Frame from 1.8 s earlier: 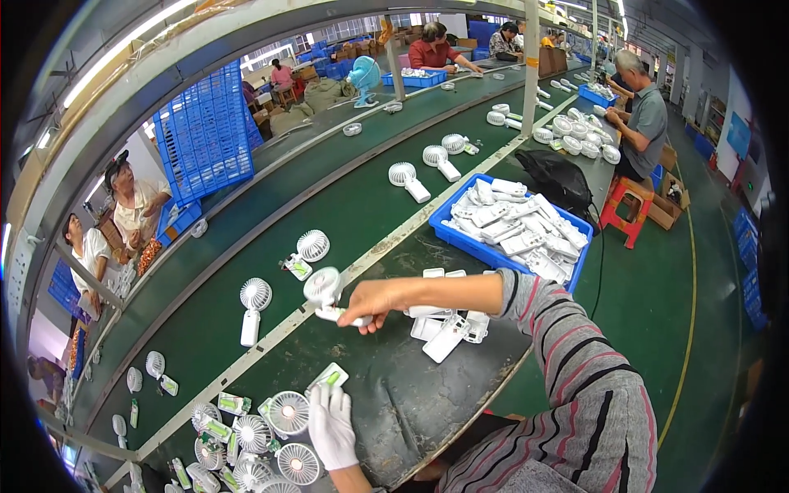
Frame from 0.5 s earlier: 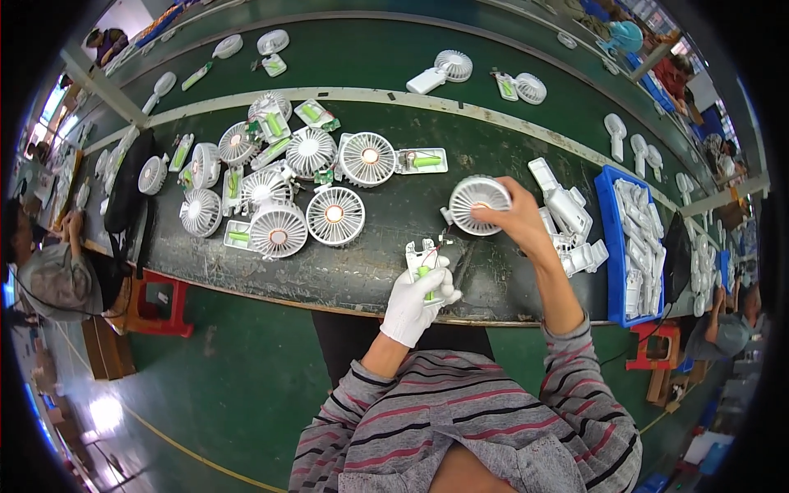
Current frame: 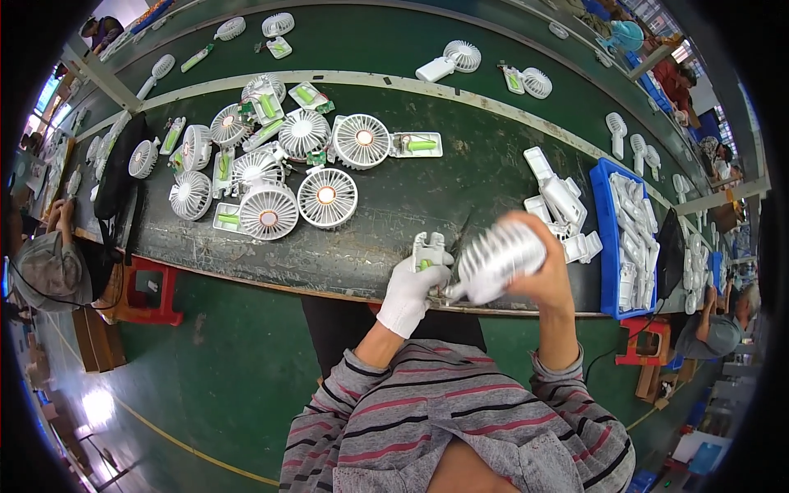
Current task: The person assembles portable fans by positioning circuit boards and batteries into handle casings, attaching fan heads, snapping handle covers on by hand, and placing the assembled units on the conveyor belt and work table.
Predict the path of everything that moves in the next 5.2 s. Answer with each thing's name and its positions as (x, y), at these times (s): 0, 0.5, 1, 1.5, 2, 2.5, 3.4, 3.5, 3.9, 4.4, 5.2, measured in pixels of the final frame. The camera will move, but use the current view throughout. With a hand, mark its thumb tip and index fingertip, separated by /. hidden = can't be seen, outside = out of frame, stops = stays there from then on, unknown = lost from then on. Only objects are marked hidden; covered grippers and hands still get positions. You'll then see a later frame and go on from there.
white handheld fan with battery handle: (475, 264) (473, 253) (457, 266) (447, 247) (436, 253) (437, 253) (441, 255) (441, 255) (448, 250) (435, 254) (426, 244)
left hand: (444, 271)/(449, 259) (455, 292)/(466, 274) (454, 275)/(461, 288) (438, 272)/(451, 265) (423, 257)/(439, 260) (428, 262)/(444, 263) (433, 260)/(448, 260) (433, 261)/(448, 260) (443, 267)/(456, 258) (437, 279)/(449, 264) (423, 259)/(434, 254)
right hand: (500, 290)/(501, 223) (482, 231)/(477, 200) (464, 242)/(463, 207) (458, 273)/(460, 261) (448, 289)/(451, 285) (454, 274)/(451, 270) (460, 277)/(455, 273) (461, 279)/(455, 273) (465, 279)/(460, 275) (444, 278)/(450, 274) (439, 280)/(446, 276)

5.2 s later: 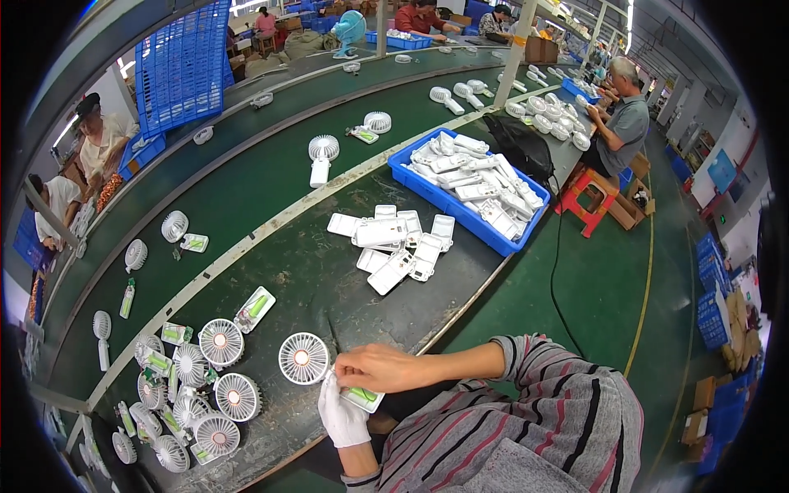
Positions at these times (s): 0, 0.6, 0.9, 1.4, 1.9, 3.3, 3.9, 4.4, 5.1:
white handheld fan with battery handle: (320, 367) (314, 374) (315, 373) (310, 372) (299, 383) (287, 378) (296, 368) (300, 365) (301, 375)
white plastic handle cover: (391, 272) (391, 272) (391, 272) (391, 272) (381, 280) (351, 334) (334, 358) (344, 369) (347, 370)
left hand: (333, 375)/(338, 363) (329, 376)/(331, 364) (331, 375)/(332, 362) (331, 373)/(333, 360) (320, 376)/(326, 365) (299, 368)/(310, 351) (321, 353)/(318, 344) (322, 366)/(318, 349) (333, 377)/(322, 360)
right hand: (346, 385)/(350, 376) (346, 372)/(351, 366) (346, 370)/(345, 360) (347, 369)/(345, 359) (394, 296)/(366, 280) (362, 344)/(342, 321) (345, 367)/(320, 348) (351, 391)/(358, 383) (357, 391)/(360, 381)

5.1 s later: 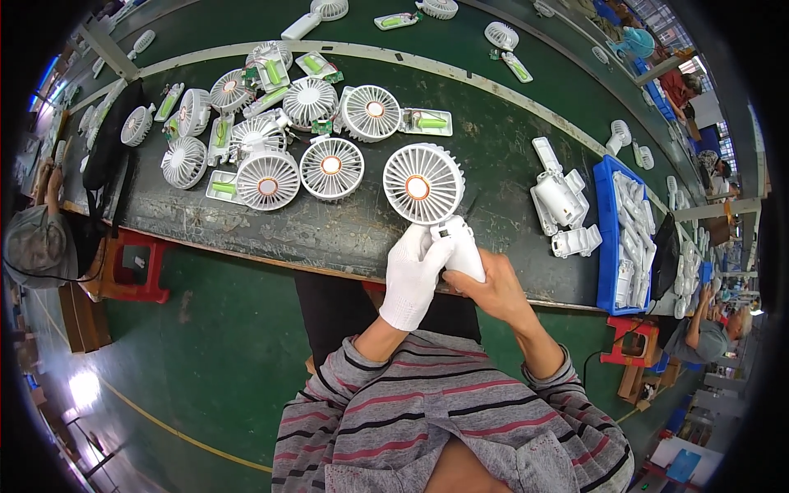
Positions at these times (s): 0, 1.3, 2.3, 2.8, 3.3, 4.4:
white handheld fan with battery handle: (436, 212) (575, 100) (604, 120) stops
white handheld fan with battery handle: (505, 46) (505, 46) (512, 95) (451, 196) (463, 199) (472, 231)
left hand: (448, 241)/(450, 219) (436, 206)/(443, 195) (438, 198)/(447, 186) (430, 232)/(431, 214) (445, 249)/(447, 231) (430, 243)/(431, 226)
right hand: (447, 273)/(452, 267) (572, 115)/(574, 114) (512, 132)/(515, 139) (473, 178)/(483, 163) (466, 189)/(478, 155) (481, 244)/(503, 205)

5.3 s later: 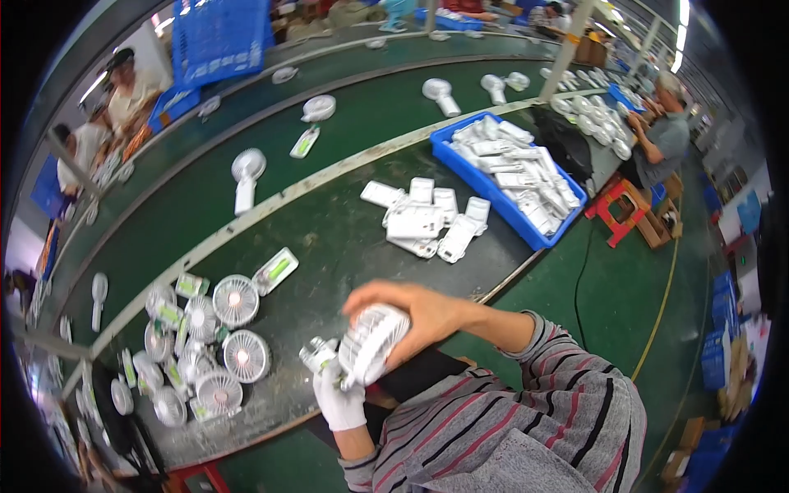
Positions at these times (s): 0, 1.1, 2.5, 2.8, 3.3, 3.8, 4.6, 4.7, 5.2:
white handheld fan with battery handle: (357, 349) (376, 340) (353, 335) (353, 335) (354, 335) (352, 336) (353, 336) (353, 336) (327, 342)
left hand: (335, 357)/(332, 340) (379, 349)/(394, 344) (350, 343)/(360, 334) (350, 344)/(362, 330) (353, 344)/(367, 332) (353, 343)/(361, 334) (367, 342)/(373, 333) (367, 343)/(372, 334) (346, 342)/(343, 328)
right hand: (393, 368)/(350, 313) (354, 320)/(336, 296) (374, 340)/(371, 334) (374, 335)/(368, 332) (376, 336)/(371, 336) (379, 343)/(370, 345) (375, 342)/(381, 333) (373, 342)/(380, 332) (380, 372)/(377, 357)

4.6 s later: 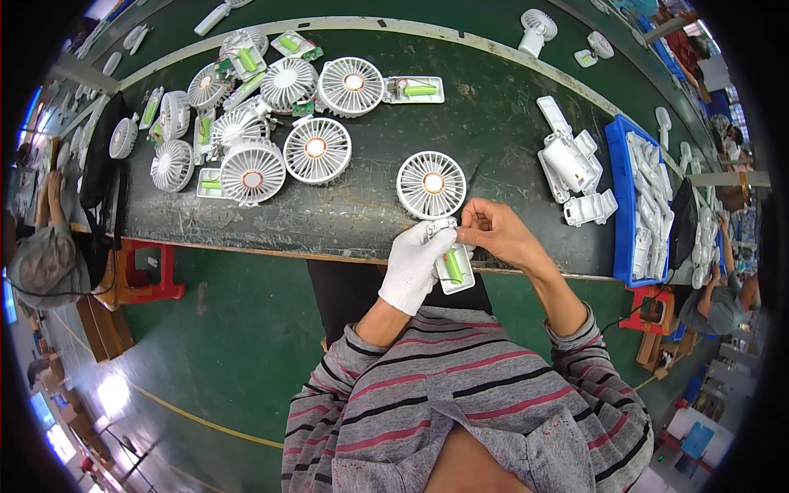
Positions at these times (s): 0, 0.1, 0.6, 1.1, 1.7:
white handheld fan with battery handle: (439, 213) (438, 214) (414, 202) (419, 202) (427, 203)
left hand: (450, 231)/(458, 224) (448, 231)/(456, 225) (431, 215)/(433, 199) (435, 217)/(439, 203) (438, 219)/(444, 205)
right hand: (456, 236)/(465, 231) (454, 234)/(467, 229) (447, 270)/(459, 254) (452, 234)/(457, 232) (454, 226)/(460, 217)

